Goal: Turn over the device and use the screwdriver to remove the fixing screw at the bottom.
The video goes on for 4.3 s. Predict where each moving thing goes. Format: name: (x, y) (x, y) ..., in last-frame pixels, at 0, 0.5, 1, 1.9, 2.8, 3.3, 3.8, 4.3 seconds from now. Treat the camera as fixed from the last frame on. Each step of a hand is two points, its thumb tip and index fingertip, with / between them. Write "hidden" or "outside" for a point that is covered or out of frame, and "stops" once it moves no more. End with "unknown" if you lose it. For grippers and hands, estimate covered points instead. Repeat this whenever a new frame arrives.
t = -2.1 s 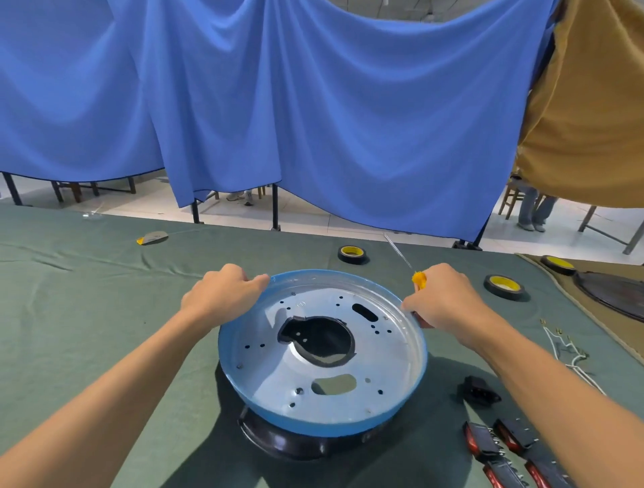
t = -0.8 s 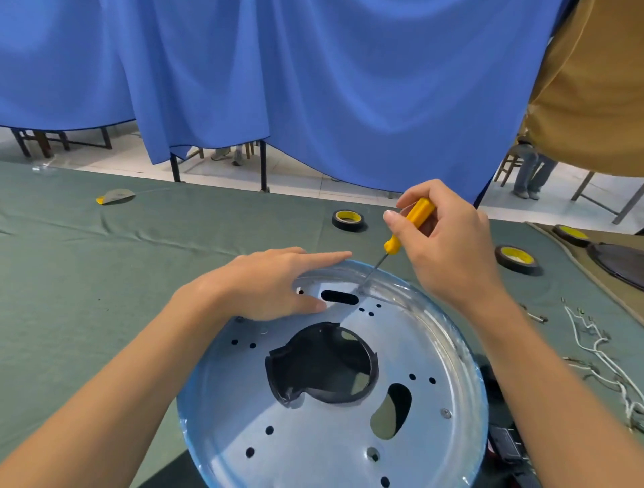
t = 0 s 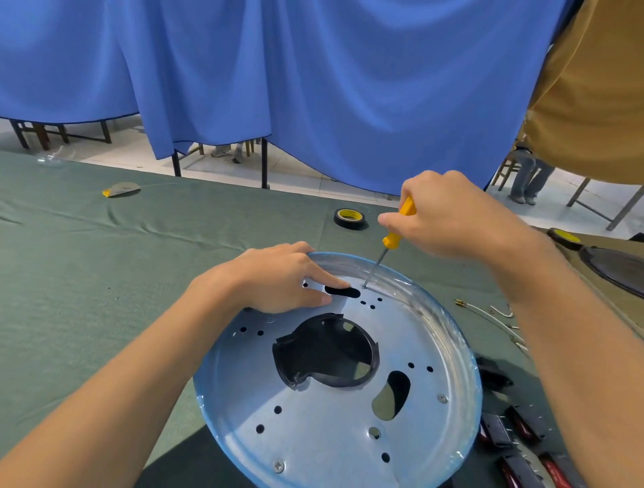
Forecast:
yellow-handled screwdriver: (392, 239) (375, 236) (363, 228) (384, 239) (382, 237) (376, 234) stops
left hand: (335, 292)/(358, 282) (349, 328)/(365, 290) (354, 325)/(367, 292) stops
right hand: (377, 215)/(409, 222) (356, 229)/(388, 231) (349, 248)/(365, 242) (368, 229)/(393, 232) (355, 207)/(400, 225) (357, 209)/(391, 222) (360, 221)/(386, 225) (366, 237)/(375, 227)

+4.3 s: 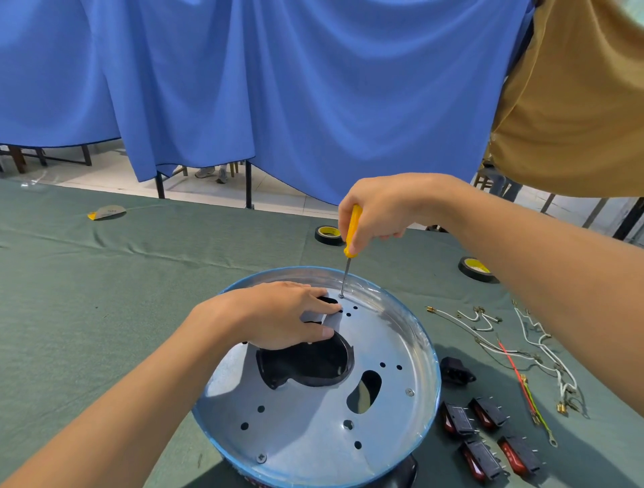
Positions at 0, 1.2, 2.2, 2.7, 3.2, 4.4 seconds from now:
right hand: (341, 251)/(348, 242) (332, 215)/(367, 222) (329, 219)/(376, 241) (336, 223)/(375, 238) (346, 236)/(358, 232) (334, 221)/(371, 232)

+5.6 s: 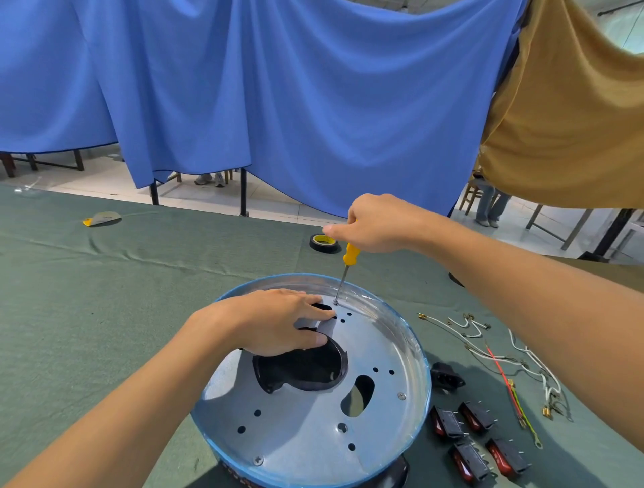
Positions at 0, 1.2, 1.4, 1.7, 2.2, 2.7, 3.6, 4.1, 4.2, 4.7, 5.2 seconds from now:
left hand: (326, 334)/(338, 308) (326, 335)/(338, 308) (326, 335)/(338, 307) (325, 335)/(338, 307) (326, 336)/(338, 307) (326, 335)/(339, 306) (326, 335)/(338, 307) (326, 335)/(338, 307) (326, 334)/(338, 307) (326, 333)/(339, 308) (333, 301)/(333, 295)
right hand: (328, 229)/(362, 239) (339, 241)/(347, 243) (331, 240)/(369, 243) (327, 254)/(350, 255) (319, 251)/(352, 259) (326, 233)/(368, 238) (335, 241)/(347, 241) (329, 232)/(360, 241) (341, 238)/(349, 239) (330, 232)/(363, 238) (340, 245)/(348, 246)

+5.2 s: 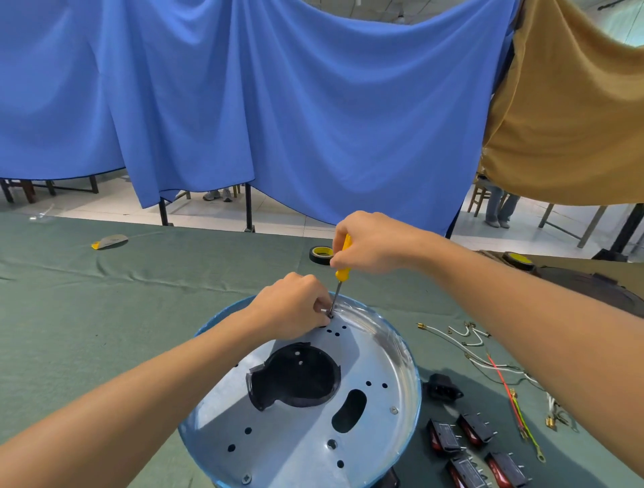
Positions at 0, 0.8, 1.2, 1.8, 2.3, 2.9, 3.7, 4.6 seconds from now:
round blue metal appliance with black base: (301, 398) (301, 398) (301, 398) (301, 398) (296, 390) (298, 390) (292, 390) (279, 384)
yellow-handled screwdriver: (342, 273) (379, 257) (413, 228) (373, 253) (380, 293) (366, 238) (332, 265) (359, 216)
long metal screw: (330, 315) (337, 306) (342, 297) (354, 267) (367, 290) (381, 315) stops
small metal washer: hidden hidden hidden hidden hidden hidden (324, 309) (325, 260)
left hand: (328, 314)/(329, 308) (335, 308)/(332, 309) (334, 280)/(331, 286) (354, 258)/(332, 269) (310, 299)/(287, 301) (286, 293)/(253, 306) (275, 286)/(243, 306) (262, 277)/(228, 291)
right hand: (331, 259)/(340, 259) (368, 250)/(375, 255) (396, 205)/(405, 216) (349, 280)/(347, 275) (385, 305)/(382, 305) (365, 181)/(371, 238) (304, 220)/(346, 257) (369, 181)/(384, 201)

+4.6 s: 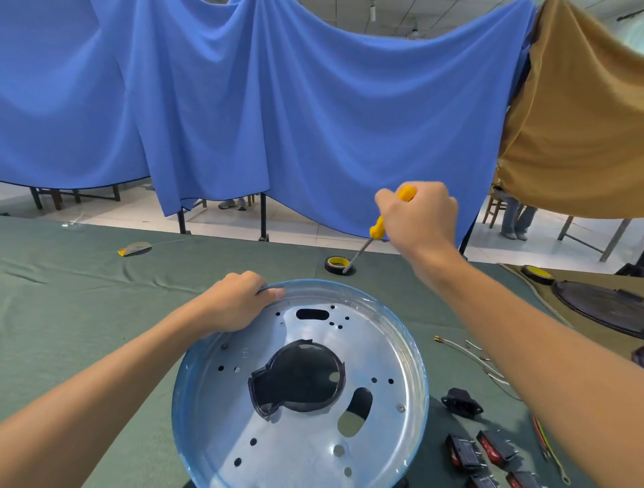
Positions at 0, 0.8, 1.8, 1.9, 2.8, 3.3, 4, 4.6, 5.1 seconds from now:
round blue metal appliance with black base: (300, 392) (223, 390) (275, 389) (280, 388) (298, 364) (302, 388) (303, 425) (310, 424) (311, 426)
yellow-handled screwdriver: (378, 229) (356, 302) (413, 303) (408, 307) (399, 303) (384, 299) (373, 278) (333, 287) (324, 290)
small metal washer: (344, 272) hidden hidden hidden hidden hidden (390, 336) stops
left hand: (282, 287)/(249, 300) (230, 293)/(194, 303) (281, 297)/(248, 302) (281, 295)/(248, 300) (226, 304)/(216, 321) (285, 311)/(280, 292) (261, 311)/(253, 315) (288, 320)/(298, 325) (288, 321)/(306, 319)
right hand: (389, 196)/(403, 215) (338, 324)/(344, 321) (401, 322)/(401, 324) (399, 325)/(397, 327) (371, 304)/(392, 327) (364, 311)/(357, 319) (347, 268)/(346, 254) (321, 267)/(332, 260) (308, 274)/(326, 264)

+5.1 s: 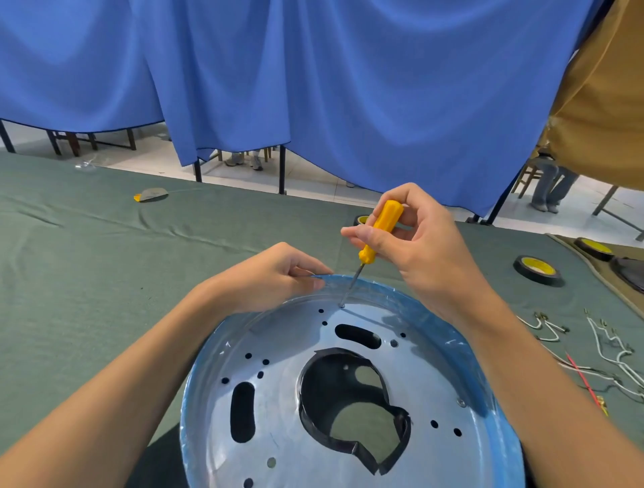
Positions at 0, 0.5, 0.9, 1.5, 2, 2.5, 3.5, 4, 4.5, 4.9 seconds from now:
yellow-handled screwdriver: (370, 250) (373, 253) (371, 253) (352, 260) (361, 248) (359, 240) (360, 238) (359, 253) stops
left hand: (320, 282)/(341, 281) (322, 282)/(341, 282) (322, 282)/(340, 281) (324, 283)/(341, 288) (324, 282)/(342, 288) (324, 281)/(341, 284) (326, 281)/(323, 300) (326, 280)/(319, 302) (327, 281)/(328, 302) (329, 281)/(330, 304)
right hand: (352, 228)/(375, 218) (358, 230)/(380, 223) (353, 232)/(375, 228) (333, 253)/(367, 249) (338, 273)/(363, 262) (332, 259)/(351, 254) (333, 253)/(358, 252) (317, 228)/(378, 249) (338, 233)/(380, 247) (349, 238)/(357, 240)

